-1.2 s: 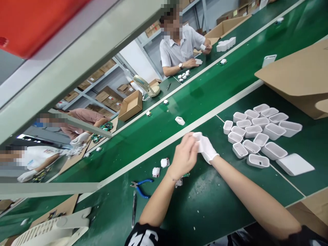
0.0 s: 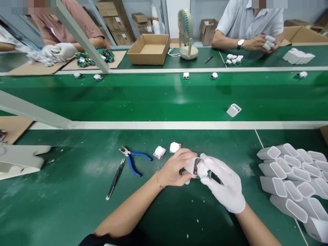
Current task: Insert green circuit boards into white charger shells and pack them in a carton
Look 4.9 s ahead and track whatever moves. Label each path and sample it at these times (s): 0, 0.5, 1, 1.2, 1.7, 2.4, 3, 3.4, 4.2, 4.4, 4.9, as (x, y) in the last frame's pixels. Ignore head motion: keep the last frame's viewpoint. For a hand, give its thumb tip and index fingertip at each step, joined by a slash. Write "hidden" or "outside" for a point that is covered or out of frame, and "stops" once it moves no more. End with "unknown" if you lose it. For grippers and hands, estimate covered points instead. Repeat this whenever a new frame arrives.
white charger shell: (193, 166) (186, 169) (184, 172) (182, 173) (194, 175) (202, 180) (198, 174) (210, 165) (198, 131) (203, 124) (236, 120)
green circuit board with white pad: (202, 169) (200, 171) (198, 173) (197, 172) (199, 174) (205, 179) (198, 171) hidden hidden hidden hidden
left hand: (196, 178)/(192, 160) (196, 181)/(192, 161) (197, 182)/(193, 164) (196, 181)/(194, 165) (200, 187)/(199, 172) (202, 190)/(206, 171) (195, 178)/(194, 153) (191, 158)/(196, 143) (186, 131)/(198, 126) (190, 119)/(200, 118) (259, 160)/(260, 153)
right hand: (204, 174)/(202, 159) (203, 175)/(203, 161) (201, 176)/(203, 163) (200, 179)/(199, 164) (200, 169)/(196, 154) (199, 170)/(198, 162) (197, 181)/(194, 172) (250, 157)/(234, 143) (217, 147)/(208, 147) (217, 148)/(209, 147) (211, 146)/(216, 146)

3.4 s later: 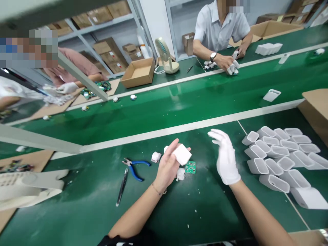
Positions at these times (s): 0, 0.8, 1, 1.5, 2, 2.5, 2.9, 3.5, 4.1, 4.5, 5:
white charger shell: (182, 154) (179, 131) (182, 125) (200, 116) stops
white charger shell: hidden hidden hidden hidden (215, 144) (168, 166) (173, 167) (173, 169) (170, 172) (170, 173) (172, 175)
green circuit board with white pad: (191, 167) (191, 167) (191, 167) (191, 167) (191, 167) (192, 163) (205, 148) (184, 168) (181, 171) (180, 171) (181, 174)
left hand: (174, 154)/(177, 142) (172, 134)/(180, 127) (172, 123)/(180, 120) (232, 145)/(234, 139) (223, 152)/(221, 155) (169, 170)/(168, 161) (174, 172)/(171, 160) (177, 175)/(174, 159) (178, 179)/(168, 160) (178, 180)/(168, 160) (179, 184)/(168, 164)
right hand: (220, 143)/(208, 135) (199, 142)/(195, 143) (200, 142)/(196, 144) (198, 142)/(204, 142) (196, 146)/(198, 145) (192, 159)/(192, 162) (205, 146)/(216, 154) (189, 166)/(181, 160) (183, 174)/(182, 170) (182, 174)/(181, 173) (179, 181)/(180, 176)

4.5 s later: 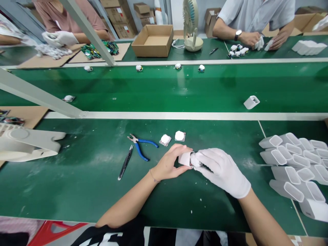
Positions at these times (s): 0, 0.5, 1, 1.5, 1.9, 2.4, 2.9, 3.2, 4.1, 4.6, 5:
white charger shell: (186, 159) (189, 163) (197, 173) (197, 170) (193, 166) (189, 154) (188, 110) (194, 108) (229, 105) stops
white charger shell: hidden hidden hidden hidden hidden hidden hidden hidden (191, 145) (174, 157) (179, 162)
green circuit board with white pad: (196, 160) (196, 163) (199, 174) (197, 171) (194, 166) hidden hidden hidden hidden hidden hidden
left hand: (192, 168)/(189, 146) (193, 173)/(190, 150) (199, 184)/(203, 164) (198, 183)/(199, 160) (193, 176)/(188, 151) (184, 155)/(187, 142) (190, 109)/(189, 104) (202, 109)/(204, 98) (197, 153)/(190, 139) (178, 165)/(177, 150) (180, 170)/(182, 155)
right hand: (198, 163)/(197, 162) (194, 170)/(194, 165) (191, 172)/(187, 156) (194, 165)/(188, 155) (195, 178)/(190, 171) (240, 140)/(223, 134) (214, 138)/(207, 139) (215, 136)/(208, 139) (188, 175)/(190, 166) (195, 176)/(189, 155) (193, 164)/(192, 161)

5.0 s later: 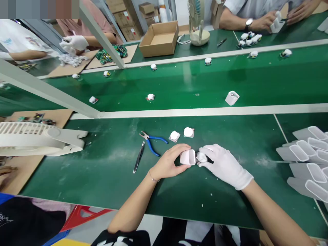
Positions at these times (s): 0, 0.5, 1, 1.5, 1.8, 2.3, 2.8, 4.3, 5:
white charger shell: (188, 157) (189, 161) (191, 164) (190, 167) (190, 168) (197, 169) (201, 175) (209, 135) (230, 91)
green circuit board with white pad: (201, 158) (202, 163) (201, 166) (201, 170) (200, 171) (198, 170) (202, 176) hidden hidden
left hand: (190, 165)/(192, 150) (192, 169)/(196, 155) (194, 172)/(199, 157) (194, 178)/(199, 158) (194, 179)/(199, 159) (200, 180)/(204, 159) (203, 188)/(210, 167) (179, 127)/(190, 126) (206, 98)/(203, 88)
right hand: (202, 160)/(201, 156) (199, 168)/(204, 161) (199, 170)/(206, 167) (200, 178)/(196, 160) (200, 177)/(194, 167) (198, 162)/(192, 150) (196, 172)/(191, 158) (233, 137)/(216, 136) (220, 136)/(210, 139)

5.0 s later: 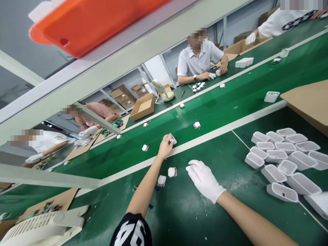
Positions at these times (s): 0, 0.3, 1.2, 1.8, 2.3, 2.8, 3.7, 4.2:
white charger shell: (172, 139) (197, 131) stops
white charger shell: hidden hidden hidden (212, 169) (177, 181) (172, 187) (173, 187) (184, 188)
green circuit board with white pad: (197, 125) (197, 125) hidden hidden (203, 174) (208, 186) (204, 187) (203, 188)
left hand: (175, 139)/(172, 132) (194, 129)/(191, 116) (230, 158)/(231, 149) (211, 166)/(215, 166) (185, 192)/(176, 171) (182, 199)/(162, 178) (183, 200)/(166, 179) (191, 201)/(175, 177)
right hand: (189, 169)/(186, 173) (193, 162)/(189, 167) unknown

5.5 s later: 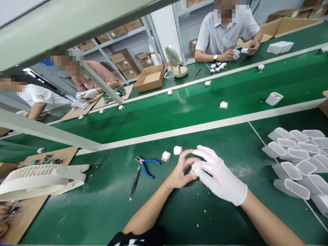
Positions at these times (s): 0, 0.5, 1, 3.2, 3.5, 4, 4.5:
white charger shell: (196, 169) (191, 162) (168, 136) (190, 124) stops
white charger shell: hidden hidden hidden (233, 181) (195, 180) (194, 184) (194, 186)
green circuit board with white pad: (194, 166) (190, 159) hidden hidden hidden hidden hidden
green circuit board with white pad: (223, 105) (223, 105) (227, 102) hidden (219, 168) (179, 186) (178, 183)
left hand: (196, 179)/(191, 151) (191, 167)/(191, 149) (163, 131)/(169, 132) (244, 189)/(236, 185) (197, 187)/(196, 175) (199, 193)/(198, 180) (200, 193)/(199, 180)
right hand: (198, 170)/(194, 175) (213, 131)/(214, 128) (225, 105)/(228, 105) unknown

